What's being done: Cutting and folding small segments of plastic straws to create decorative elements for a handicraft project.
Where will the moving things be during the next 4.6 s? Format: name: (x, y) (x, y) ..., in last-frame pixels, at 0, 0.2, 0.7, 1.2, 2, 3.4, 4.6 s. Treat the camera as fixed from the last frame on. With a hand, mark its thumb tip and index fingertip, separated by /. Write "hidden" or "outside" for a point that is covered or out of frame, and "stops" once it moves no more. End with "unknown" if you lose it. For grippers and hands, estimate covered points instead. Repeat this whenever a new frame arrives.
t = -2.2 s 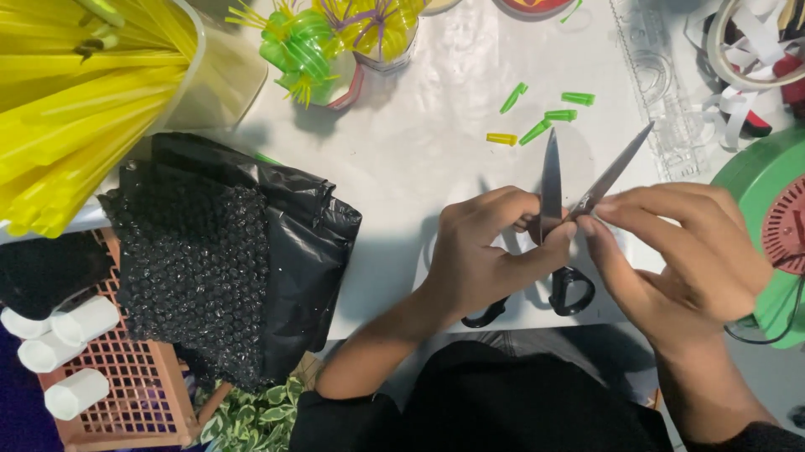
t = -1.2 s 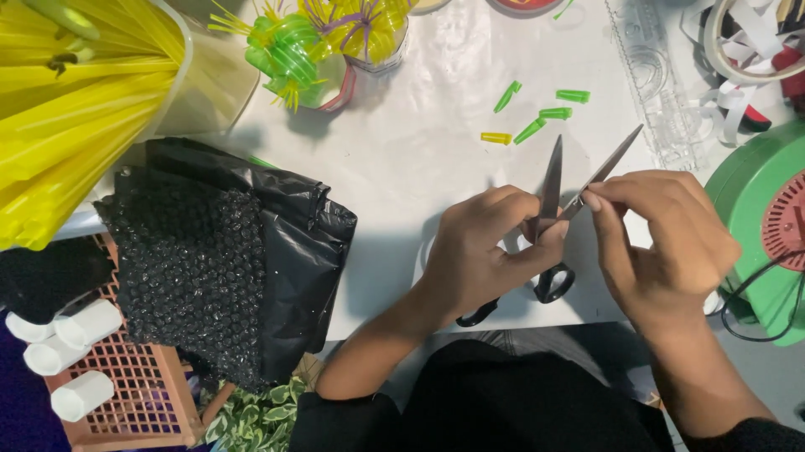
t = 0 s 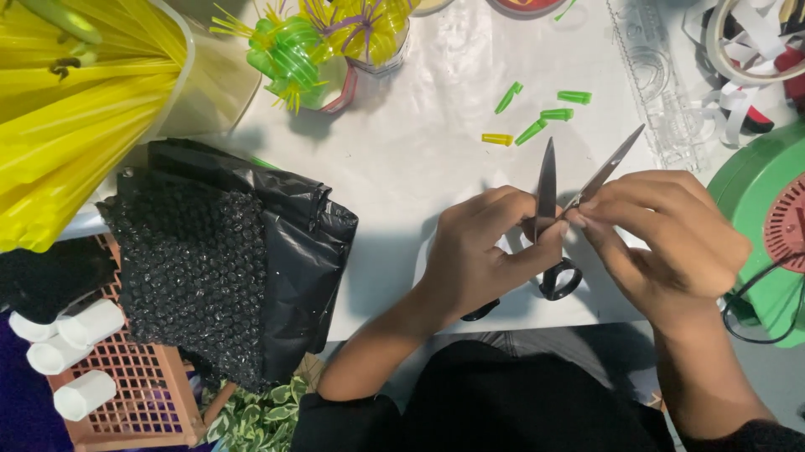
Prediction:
right hand: (570, 212)/(590, 212) (573, 206)/(587, 197) (570, 213)/(587, 207) (573, 211)/(589, 210) (571, 207)/(596, 199) (582, 204)/(585, 202) (588, 206)/(585, 204)

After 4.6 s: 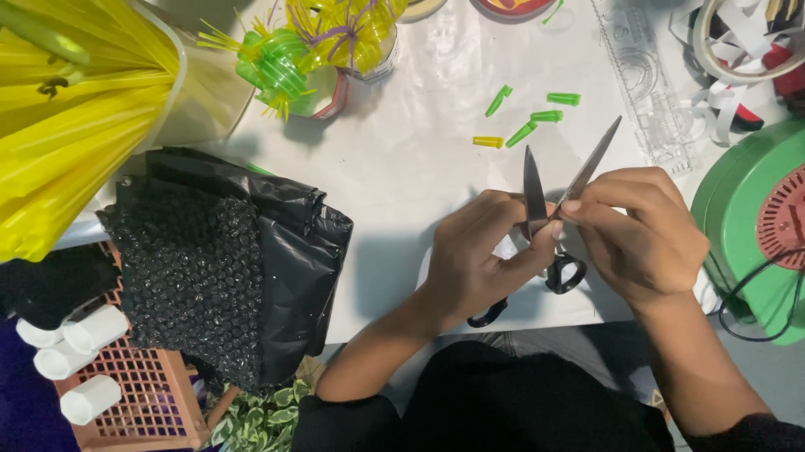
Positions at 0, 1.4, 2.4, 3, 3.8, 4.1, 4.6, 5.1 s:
black-handled scissors: (542, 226) (542, 224) (541, 224) (536, 222) (521, 211) (515, 207) (510, 203) (506, 204)
left hand: (555, 223)/(522, 243) (548, 220)/(524, 238) (549, 220)/(526, 237) (540, 215)/(520, 234) (526, 201)/(521, 208) (519, 199)/(517, 205) (514, 193)/(508, 206) (512, 195)/(505, 207)
right hand: (574, 208)/(571, 206) (582, 191)/(581, 197) (577, 204)/(576, 196) (633, 165)/(634, 173) (627, 227)/(634, 221) (626, 204)/(634, 201) (594, 35)/(605, 72) outside/(585, 3)

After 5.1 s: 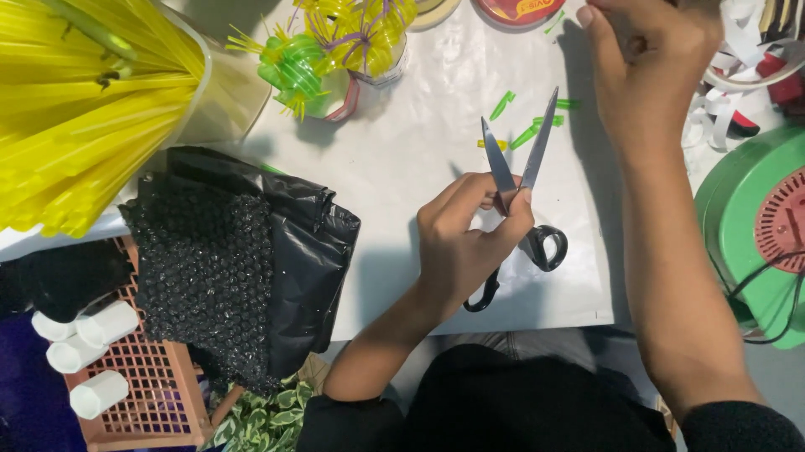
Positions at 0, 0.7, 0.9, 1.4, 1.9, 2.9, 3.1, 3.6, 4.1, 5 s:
black-handled scissors: (513, 202) (531, 216) (536, 213) (548, 217) (655, 230) (684, 173) (671, 151) (641, 210) (582, 267) (584, 262)
green straw segment: (522, 138) (522, 138) (522, 138) (522, 138) (522, 138) (566, 222) (556, 215) (530, 191) (570, 197) (580, 203)
left hand: (518, 193)/(512, 204) (534, 197)/(530, 200) (535, 196)/(524, 193) (558, 208)/(535, 216) (512, 159)/(513, 136) (563, 239)/(561, 213) (555, 230)/(549, 234) (529, 207)/(533, 216) (567, 216)/(568, 224) (574, 222)/(576, 237)
right hand: (588, 5)/(589, 13) (671, 239)/(653, 213) (528, 290)/(568, 245) (537, 257)/(585, 233) (595, 284)/(629, 256) (572, 216)/(607, 198) (559, 210)/(587, 185) (621, 298)/(589, 257) (593, 332)/(560, 324) (592, 325)/(554, 312)

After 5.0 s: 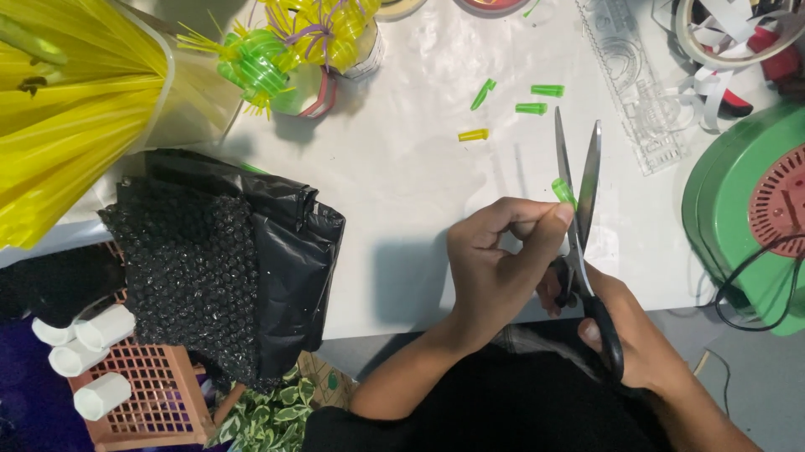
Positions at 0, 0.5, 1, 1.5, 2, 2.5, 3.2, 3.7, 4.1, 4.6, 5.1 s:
black-handled scissors: (576, 254) (574, 250) (575, 250) (576, 253) (577, 255) (575, 253) (573, 255) (570, 255) (568, 258) (563, 258) (560, 258)
green straw segment: (565, 193) (561, 190) (562, 191) (563, 193) (563, 199) (562, 199) (559, 209) (555, 212) (552, 217) (544, 221) (538, 227)
left hand: (560, 214)/(563, 228) (557, 210)/(558, 228) (560, 212)/(560, 229) (558, 214)/(552, 235) (557, 221)/(538, 246) (554, 220)/(553, 237) (546, 228)/(538, 249) (539, 228)/(529, 247) (528, 235)/(533, 248) (519, 239)/(521, 255) (512, 242)/(521, 256)
right hand: (584, 319)/(548, 305) (575, 307)/(548, 308) (575, 310)/(552, 308) (577, 311)/(552, 308) (581, 321)/(556, 313) (582, 318)/(560, 315) (583, 326)/(559, 312) (581, 319)/(561, 317) (583, 321)/(565, 323) stops

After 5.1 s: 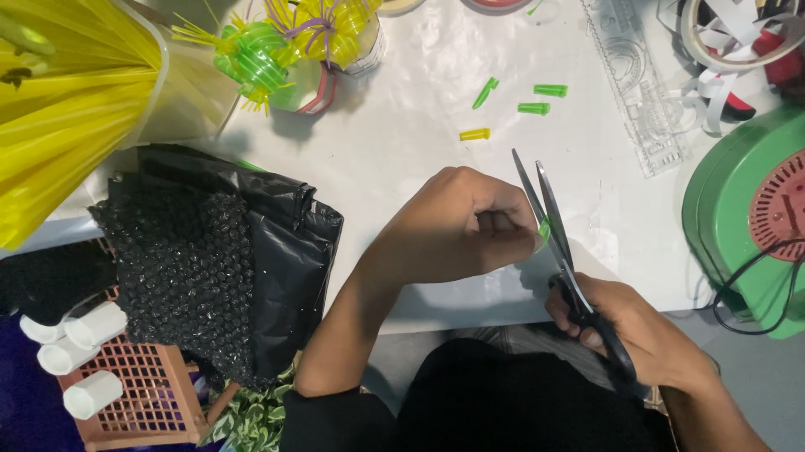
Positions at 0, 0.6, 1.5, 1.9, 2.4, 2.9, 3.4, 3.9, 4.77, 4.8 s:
black-handled scissors: (562, 261) (567, 242) (572, 250) (575, 252) (576, 251) (574, 249) (592, 254) (688, 173) (675, 139) (675, 138)
green straw segment: (543, 231) (567, 189) (555, 198) (558, 205) (561, 205) (558, 204) (524, 154) (553, 177) (552, 165) (551, 164)
left hand: (516, 245)/(526, 260) (553, 203)/(555, 205) (542, 195)/(543, 211) (548, 201)/(556, 212) (549, 201)/(558, 212) (547, 200)/(556, 210) (509, 161)/(514, 165) (548, 187)/(547, 189) (546, 174)/(547, 178) (544, 172)/(546, 176)
right hand: (580, 327)/(563, 330) (552, 298)/(552, 294) (597, 316)/(565, 318) (597, 315)/(574, 318) (589, 305)/(569, 316) (587, 306)/(576, 315) (616, 331)/(564, 309) (562, 188)/(612, 178) (562, 163)/(601, 153) (561, 163)/(601, 152)

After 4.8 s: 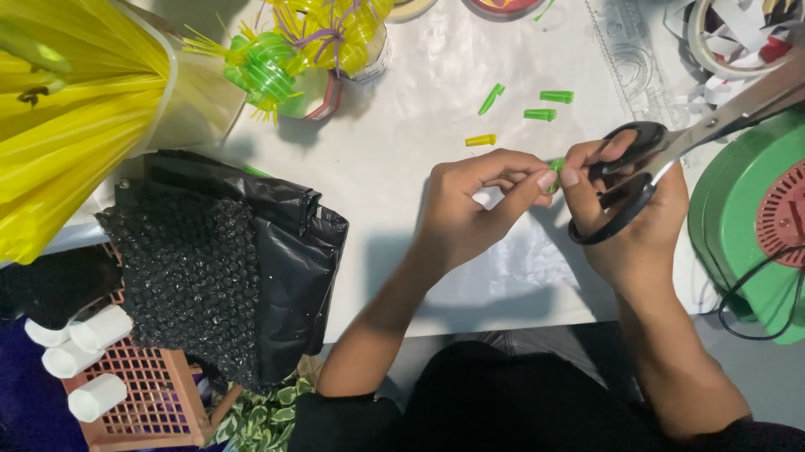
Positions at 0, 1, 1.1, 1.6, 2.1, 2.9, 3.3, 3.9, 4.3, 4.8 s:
black-handled scissors: (679, 144) (606, 11) (635, 9) (674, 163) (642, 184) (651, 193) (719, 170) (669, 144) (641, 205) (605, 247)
green straw segment: (555, 169) (512, 137) (512, 138) (497, 130) hidden hidden (498, 114) stops
green straw segment: (540, 114) (540, 114) (540, 114) (540, 114) (540, 114) (545, 122) (597, 189) (577, 186) (555, 174) (569, 191)
left hand: (548, 178)/(550, 182) (498, 152)/(500, 160) (499, 151)/(501, 162) (489, 132)/(486, 137) (487, 108)/(483, 108) (512, 115)/(531, 125) (570, 196)/(586, 186) (560, 197)/(563, 195) (544, 186)/(545, 181) (558, 203)/(558, 198)
right hand: (564, 168)/(604, 157) (582, 18)/(579, 2) (599, 17)/(631, 1) (581, 211)/(611, 194) (566, 235)/(603, 231) (571, 240)/(603, 230) (601, 193)/(648, 187) (585, 181)/(628, 174) (588, 273)/(591, 254) (557, 311)/(561, 279)

